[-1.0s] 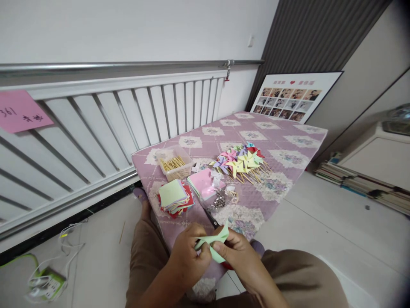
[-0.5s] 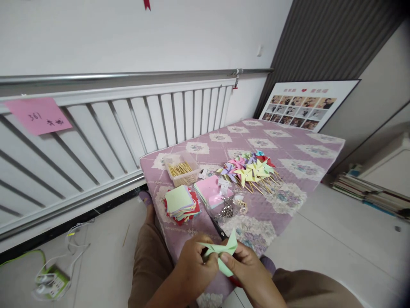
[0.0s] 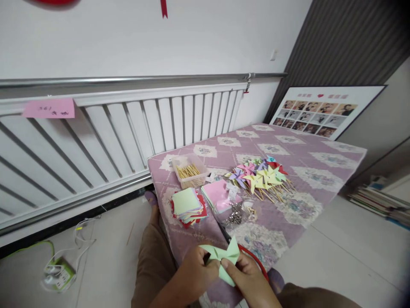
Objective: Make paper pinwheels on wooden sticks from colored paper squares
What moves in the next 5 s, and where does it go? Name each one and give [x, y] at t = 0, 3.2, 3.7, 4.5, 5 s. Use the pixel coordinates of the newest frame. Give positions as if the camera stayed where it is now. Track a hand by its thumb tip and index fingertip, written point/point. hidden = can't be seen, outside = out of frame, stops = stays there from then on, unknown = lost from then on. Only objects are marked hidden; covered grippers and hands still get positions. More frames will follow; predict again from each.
light green paper pinwheel: [224, 258] hidden hidden [241, 221] [271, 225]
wooden stick: hidden hidden hidden [262, 204] [279, 213]
right hand: [220, 257]/[214, 259] [183, 167]/[184, 166] [181, 162]/[183, 162] [263, 204]/[257, 212] [284, 214]/[275, 228]

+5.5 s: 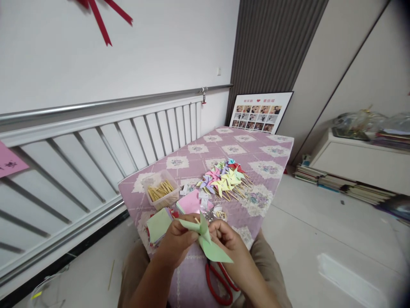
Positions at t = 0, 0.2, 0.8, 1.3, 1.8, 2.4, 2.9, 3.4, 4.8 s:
light green paper pinwheel: [205, 236] [196, 229] [187, 237] [173, 231] [167, 229] [181, 236] [206, 239] [183, 230] [179, 227]
wooden stick: [212, 234] [214, 231] [215, 230] [215, 233] [223, 226] [212, 233] [205, 232] [198, 230] [189, 231]
left hand: [198, 232]/[198, 230] [191, 226]/[190, 220] [187, 233]/[187, 228] [175, 233]/[175, 227] [171, 232]/[173, 226] [177, 231]/[179, 230] [201, 236]/[203, 228] [184, 223]/[183, 230] [179, 224]/[177, 228]
right hand: [208, 230]/[210, 237] [212, 232]/[216, 235] [224, 227]/[222, 227] [226, 226]/[225, 229] [232, 219]/[231, 224] [214, 234]/[214, 238] [208, 240]/[207, 252] [198, 232]/[194, 239] [189, 234]/[187, 239]

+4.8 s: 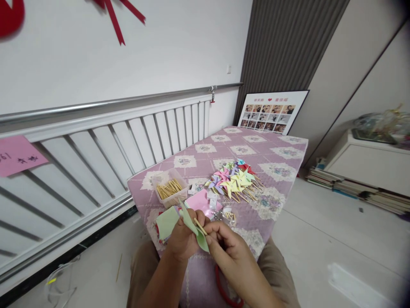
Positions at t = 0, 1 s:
light green paper pinwheel: [194, 227] [206, 220]
left hand: [195, 224]/[192, 228] [204, 219]/[205, 217]

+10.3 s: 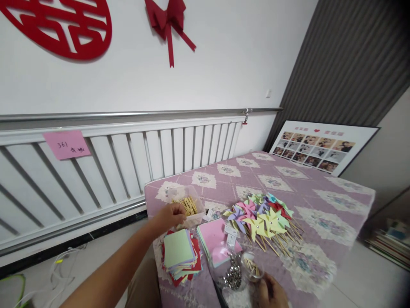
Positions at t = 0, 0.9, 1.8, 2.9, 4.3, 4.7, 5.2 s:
wooden stick: hidden [214, 287] [204, 299] [199, 292] stops
light green paper square: [177, 247] [177, 247] [177, 247] [176, 247] [177, 245] [177, 240] [171, 239]
left hand: [183, 218]/[183, 219] [218, 284]/[210, 281] outside [176, 263]/[178, 254] [173, 256]/[177, 254] [169, 242]/[171, 246] [161, 242]/[166, 238]
right hand: [260, 278]/[260, 274] [276, 300]/[274, 295] outside/[204, 301] [200, 295]/[200, 294] [200, 295]/[200, 300] stops

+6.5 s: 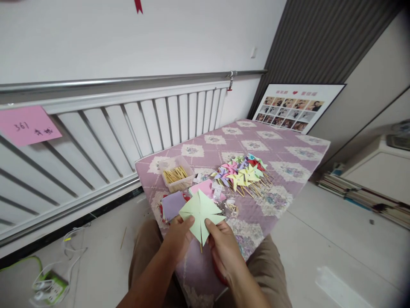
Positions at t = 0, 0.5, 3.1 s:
light green paper square: [201, 213] [191, 200] [198, 202]
red-handled scissors: [218, 270] [218, 249] [216, 248]
left hand: [196, 217]/[200, 209] [187, 198]/[189, 190] [197, 202]/[196, 200]
right hand: [204, 218]/[202, 212] [223, 258]/[218, 248] [215, 261]/[206, 242]

